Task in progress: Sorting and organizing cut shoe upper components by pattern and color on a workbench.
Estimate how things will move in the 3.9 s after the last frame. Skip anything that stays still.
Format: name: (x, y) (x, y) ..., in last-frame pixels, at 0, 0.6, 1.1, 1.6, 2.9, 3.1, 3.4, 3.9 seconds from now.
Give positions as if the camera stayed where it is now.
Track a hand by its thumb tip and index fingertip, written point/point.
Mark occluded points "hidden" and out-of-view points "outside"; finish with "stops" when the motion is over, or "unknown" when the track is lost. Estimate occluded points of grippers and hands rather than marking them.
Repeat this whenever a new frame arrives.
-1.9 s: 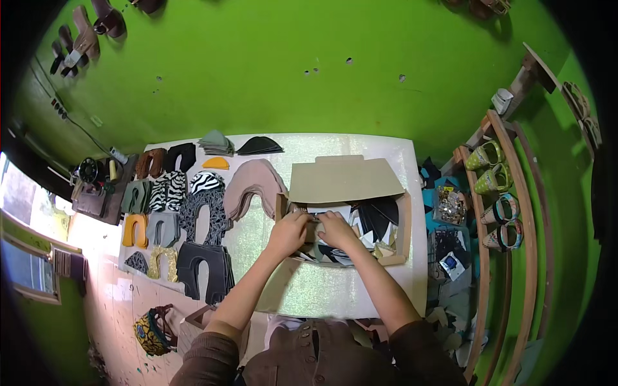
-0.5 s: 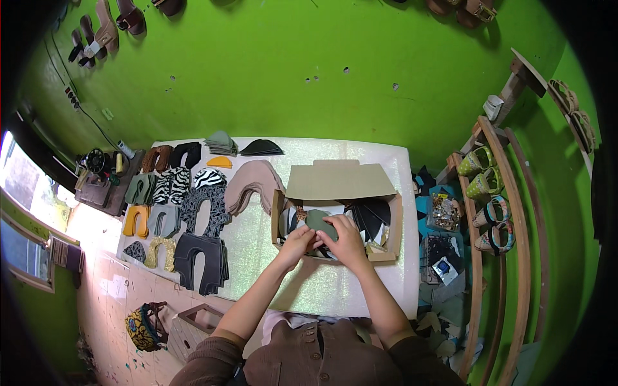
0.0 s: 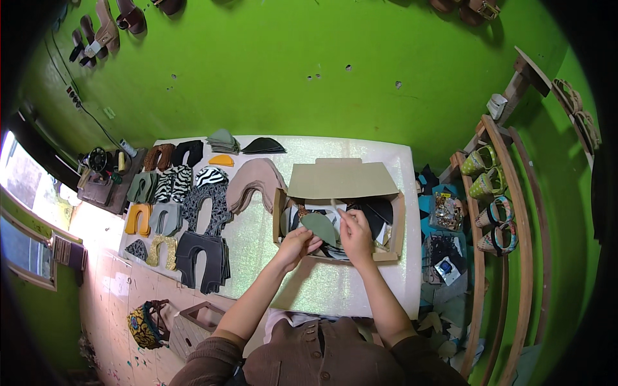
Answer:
green half-moon leather pieces: (319, 227) (291, 210) (288, 206) (290, 207) (306, 221) (306, 222) (306, 223) (311, 228)
single green leather piece: hidden hidden hidden (338, 200) (317, 230) stops
left hand: (311, 230)/(318, 228) (279, 211)/(288, 208) (276, 209)/(285, 205) (277, 209)/(287, 206) (298, 221)/(308, 222) (299, 222)/(310, 223) (298, 222)/(309, 224) (303, 224)/(311, 225)
right hand: (345, 220)/(343, 211) (327, 217)/(320, 214) (319, 223)/(320, 221) (341, 200)/(343, 197) (322, 218)/(319, 212) (322, 219)/(320, 214) (323, 219)/(323, 213) (320, 222)/(311, 209)

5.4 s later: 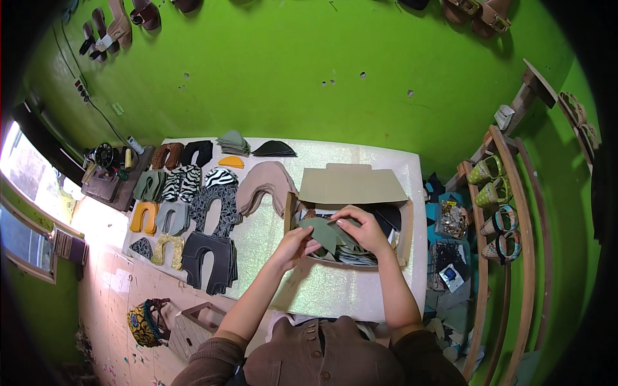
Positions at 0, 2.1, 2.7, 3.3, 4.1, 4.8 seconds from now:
green half-moon leather pieces: (323, 233) (234, 164) (237, 139) (232, 137) stops
left hand: (310, 227)/(318, 229) (219, 161)/(227, 160) (222, 136)/(230, 136) (228, 162)/(228, 153) (308, 232)/(306, 230) (334, 236)/(332, 233)
right hand: (339, 224)/(334, 218) (247, 166)/(247, 159) (249, 142)/(250, 133) (251, 166)/(247, 153) (324, 230)/(321, 224) (352, 239)/(354, 237)

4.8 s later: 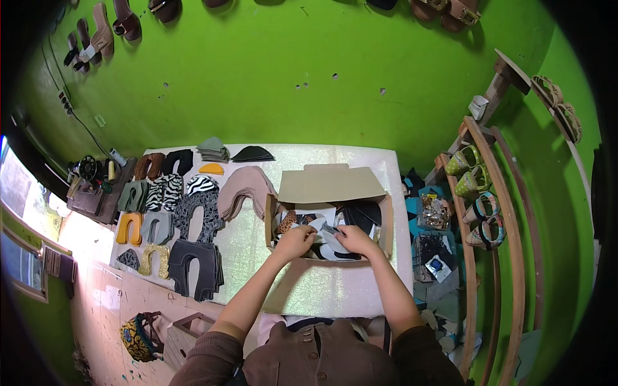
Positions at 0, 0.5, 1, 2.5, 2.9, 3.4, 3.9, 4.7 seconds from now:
zebra-print half-moon stack: hidden (321, 220) (308, 222) (301, 224) (274, 223) (231, 240) (197, 207) (200, 182)
left hand: (316, 235)/(314, 232) (330, 236)/(316, 209) (306, 218)/(314, 219) (287, 215)/(298, 212) (272, 216)/(279, 212) (243, 230)/(252, 232) (203, 206)/(209, 202) (201, 193)/(198, 181)
right hand: (335, 237)/(336, 235) (327, 225)/(324, 217) (335, 222)/(341, 205) (310, 228)/(311, 224) (278, 234)/(288, 211) (234, 256)/(234, 209) (214, 214)/(216, 205) (216, 187)/(213, 174)

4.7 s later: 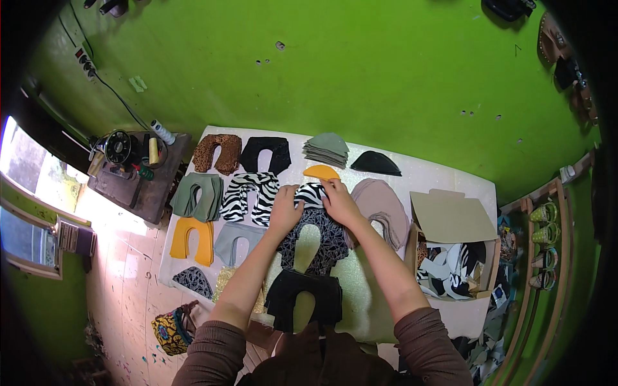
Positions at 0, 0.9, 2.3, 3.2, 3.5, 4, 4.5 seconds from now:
left hand: (301, 203)/(296, 186) (305, 206)/(306, 182) (313, 214)/(315, 194) (413, 268)/(423, 255) (406, 266)/(413, 251) (408, 266)/(413, 254) (423, 265)/(427, 256)
right hand: (323, 199)/(321, 180) (319, 206)/(311, 181) (322, 215)/(320, 192) (415, 269)/(418, 250) (408, 275)/(404, 253) (435, 256)/(441, 240) (448, 251)/(453, 242)

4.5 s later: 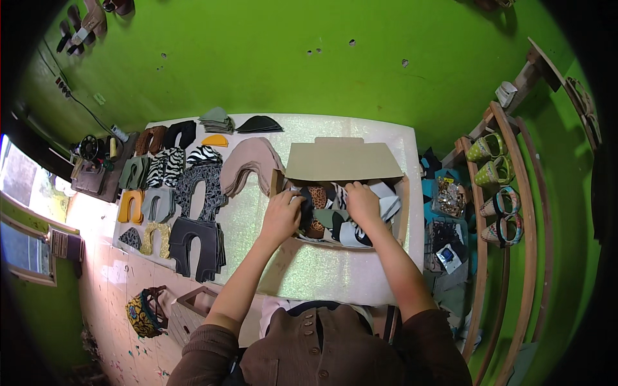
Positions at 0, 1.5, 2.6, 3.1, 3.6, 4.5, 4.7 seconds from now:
thin zebra-print half-moon pieces: hidden (330, 206) (270, 206) (228, 197) (203, 168) (206, 154) (205, 155)
left hand: (299, 208)/(303, 199) (323, 213)/(324, 188) (258, 204)/(260, 201) (217, 201)/(221, 198) (196, 175)/(196, 170) (198, 172)/(202, 164) (210, 189)/(213, 176)
right hand: (347, 200)/(352, 190) (335, 207)/(331, 197) (282, 206)/(280, 200) (241, 208)/(232, 197) (217, 173)/(214, 166) (221, 170)/(219, 159) (227, 186)/(223, 175)

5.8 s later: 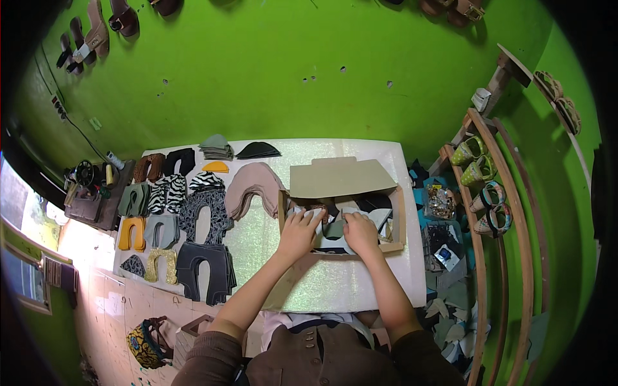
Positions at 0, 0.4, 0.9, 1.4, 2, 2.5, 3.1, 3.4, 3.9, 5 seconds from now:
zebra-print half-moon pieces: hidden hidden (346, 224) (338, 227) (336, 217) (338, 224) (337, 228) (332, 230) (291, 232) (213, 213)
left hand: (311, 230)/(323, 208) (319, 232)/(333, 209) (331, 225)/(331, 206) (326, 227)/(323, 214) (323, 224)/(320, 215) (333, 235)/(328, 216) (330, 237)/(326, 219) (324, 238)/(320, 223) (278, 244)/(274, 231) (203, 225)/(201, 216)
right hand: (345, 227)/(345, 216) (348, 240)/(351, 221) (351, 217)/(344, 213) (339, 226)/(332, 219) (341, 221)/(338, 211) (339, 228)/(337, 214) (341, 235)/(340, 217) (338, 236)/(335, 219) (300, 238)/(293, 222) (225, 220)/(225, 208)

